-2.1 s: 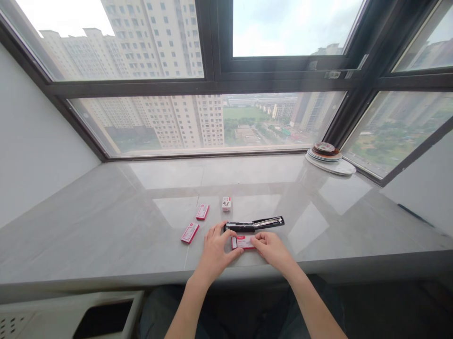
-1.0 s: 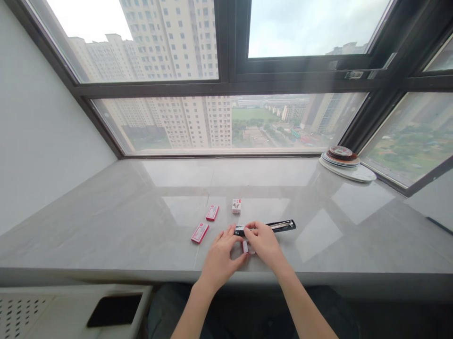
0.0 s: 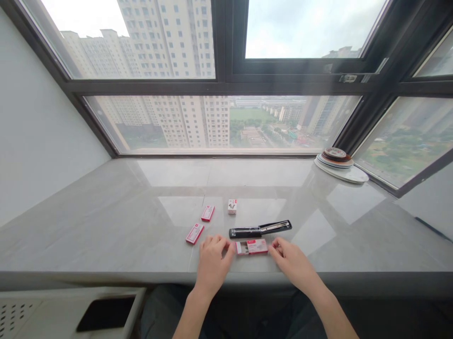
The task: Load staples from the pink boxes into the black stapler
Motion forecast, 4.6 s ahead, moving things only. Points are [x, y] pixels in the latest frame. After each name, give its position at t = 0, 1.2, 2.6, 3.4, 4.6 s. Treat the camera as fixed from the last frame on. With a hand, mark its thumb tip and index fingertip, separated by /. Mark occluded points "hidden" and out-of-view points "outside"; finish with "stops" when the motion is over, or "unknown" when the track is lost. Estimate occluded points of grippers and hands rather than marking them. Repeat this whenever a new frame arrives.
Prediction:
black stapler: [260, 230] [246, 228] [250, 233] [191, 223] [191, 223]
pink staple box: [253, 247] [251, 248] hidden hidden [180, 232]
pink staple box: [207, 213] [207, 213] [222, 214] [178, 211] [177, 215]
small white and pink box: [232, 206] [232, 206] [231, 216] [184, 213] [184, 214]
left hand: [233, 244]/[232, 250] [256, 255]/[256, 248] [232, 227]/[234, 217] [181, 224]/[188, 215] [240, 240]/[240, 222]
right hand: [270, 247]/[273, 255] [245, 228]/[247, 224] [249, 229]/[249, 221] [190, 222]/[190, 218] [255, 233]/[253, 218]

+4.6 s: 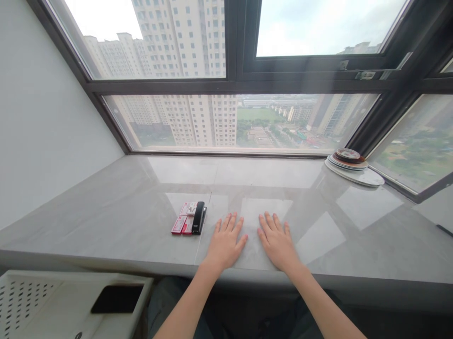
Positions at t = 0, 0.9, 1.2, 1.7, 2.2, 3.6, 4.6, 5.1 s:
black stapler: [199, 218] [199, 218] [199, 218] [199, 218] [199, 218] [199, 218] [197, 218] [243, 216]

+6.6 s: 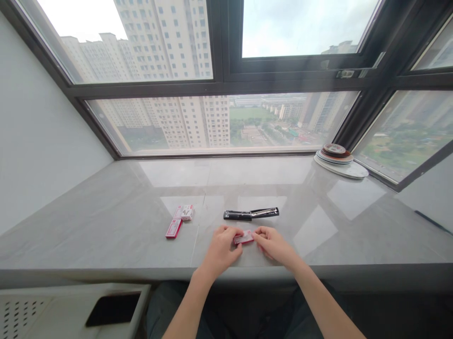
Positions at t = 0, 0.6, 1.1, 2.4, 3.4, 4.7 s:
black stapler: [251, 215] [251, 215] [251, 215] [255, 225] [247, 227] [251, 231]
left hand: [239, 246]/[246, 236] [239, 241]/[241, 224] [239, 242]/[241, 224] [237, 235]/[236, 228] [238, 234]/[236, 227] [239, 247]/[245, 220]
right hand: [251, 232]/[252, 239] [252, 230]/[253, 233] [258, 231]/[256, 233] [238, 229]/[237, 228] [253, 218]/[256, 215] [252, 226]/[249, 222]

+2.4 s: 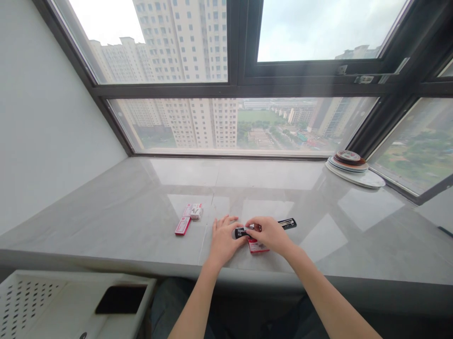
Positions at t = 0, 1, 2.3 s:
pink staple box: [258, 247] [258, 247] [249, 238]
left hand: [247, 236]/[245, 229] [247, 236]/[245, 229] [249, 248]/[255, 222]
right hand: [248, 230]/[246, 229] [265, 221]/[267, 218] [262, 229]/[258, 224]

